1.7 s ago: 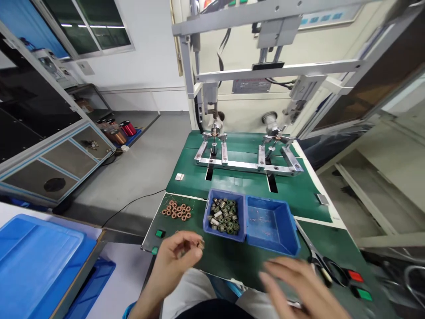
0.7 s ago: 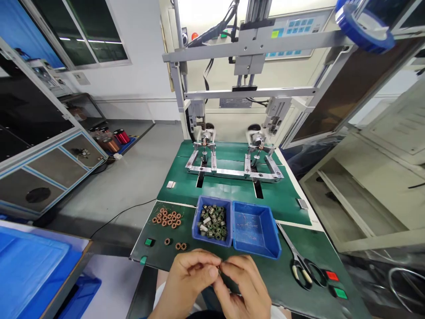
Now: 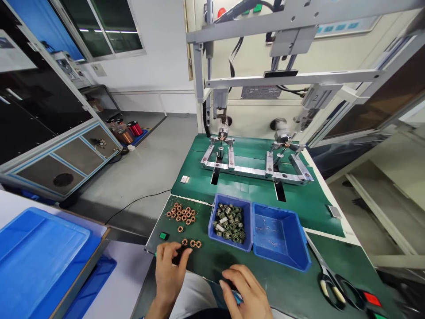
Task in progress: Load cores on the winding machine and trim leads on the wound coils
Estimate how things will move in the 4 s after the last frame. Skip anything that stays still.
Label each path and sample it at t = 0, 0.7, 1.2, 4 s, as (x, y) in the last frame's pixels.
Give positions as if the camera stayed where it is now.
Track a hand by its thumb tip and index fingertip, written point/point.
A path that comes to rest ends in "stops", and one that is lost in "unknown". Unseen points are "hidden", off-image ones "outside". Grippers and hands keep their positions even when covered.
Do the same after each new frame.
copper-wound coil: (193, 243) (217, 270) (217, 273) (46, 221)
left hand: (188, 246)/(183, 242) (217, 274)/(214, 261) (215, 273)/(215, 264) (30, 213)/(37, 215)

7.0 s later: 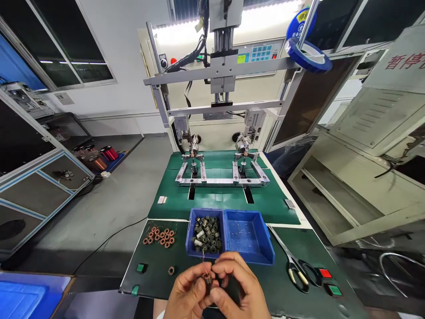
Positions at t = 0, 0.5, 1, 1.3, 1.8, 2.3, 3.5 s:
copper-wound coil: (208, 279) (208, 281) (206, 279) (208, 283) (212, 293) (212, 298) hidden
left hand: (206, 279)/(206, 265) (204, 281)/(204, 274) (203, 276)/(203, 274) (204, 279)/(205, 277) (208, 286)/(210, 289) (210, 295)/(216, 295) (221, 274)/(225, 282)
right hand: (213, 288)/(212, 275) (214, 272)/(209, 280) (217, 281)/(213, 287) (217, 279)/(212, 285) (220, 279)/(216, 291) (221, 294)/(209, 281) (282, 256)/(280, 248)

